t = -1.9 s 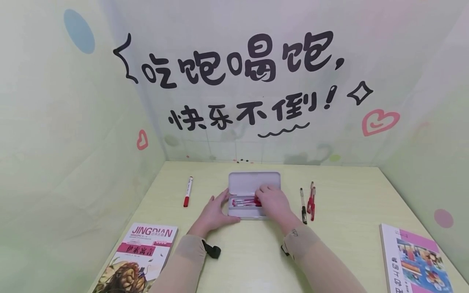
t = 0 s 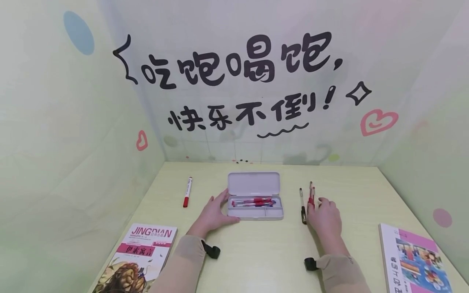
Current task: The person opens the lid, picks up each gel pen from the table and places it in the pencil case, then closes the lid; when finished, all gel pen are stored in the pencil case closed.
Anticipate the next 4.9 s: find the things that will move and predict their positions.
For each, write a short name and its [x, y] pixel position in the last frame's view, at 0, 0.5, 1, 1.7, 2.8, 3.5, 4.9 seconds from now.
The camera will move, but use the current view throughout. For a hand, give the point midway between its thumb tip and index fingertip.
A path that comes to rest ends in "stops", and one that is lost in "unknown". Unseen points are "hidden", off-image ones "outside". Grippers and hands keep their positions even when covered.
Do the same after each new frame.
red gel pen: [313, 199] [317, 202] [317, 202] [317, 202] [276, 190] [250, 198] [249, 200]
right hand: [317, 203] [321, 209] [322, 211] [322, 210] [285, 198] [261, 201] [268, 195]

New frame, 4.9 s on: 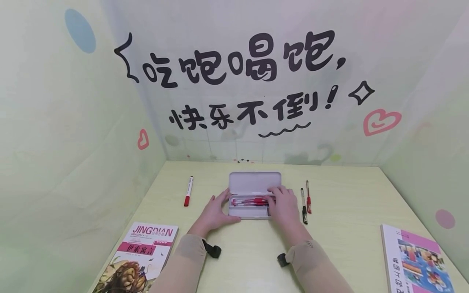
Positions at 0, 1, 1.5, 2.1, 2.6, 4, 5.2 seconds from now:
red gel pen: [309, 197] [309, 195] [308, 195] [309, 195] [309, 195] [256, 192] [248, 197]
right hand: [269, 194] [312, 199] [315, 204] [314, 206] [315, 206] [269, 194] [259, 197]

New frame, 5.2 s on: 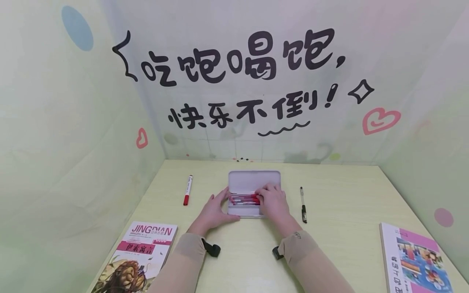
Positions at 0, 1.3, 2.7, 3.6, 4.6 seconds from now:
black gel pen: [303, 204] hidden [305, 200] [298, 190] [248, 196]
right hand: [258, 196] [299, 194] [310, 208] [303, 199] [258, 198]

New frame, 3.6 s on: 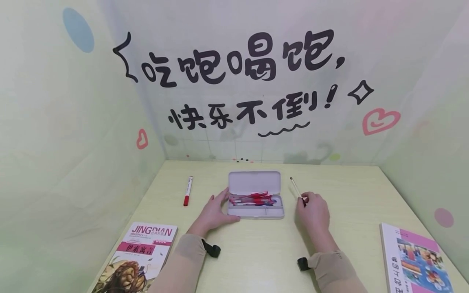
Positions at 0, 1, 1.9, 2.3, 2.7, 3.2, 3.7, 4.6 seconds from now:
black gel pen: [298, 190] [248, 197] [246, 199] [245, 199] [246, 199] [251, 202] stops
right hand: [303, 199] [258, 198] [255, 203] [255, 204] [254, 203] [256, 189] [276, 168] [276, 171]

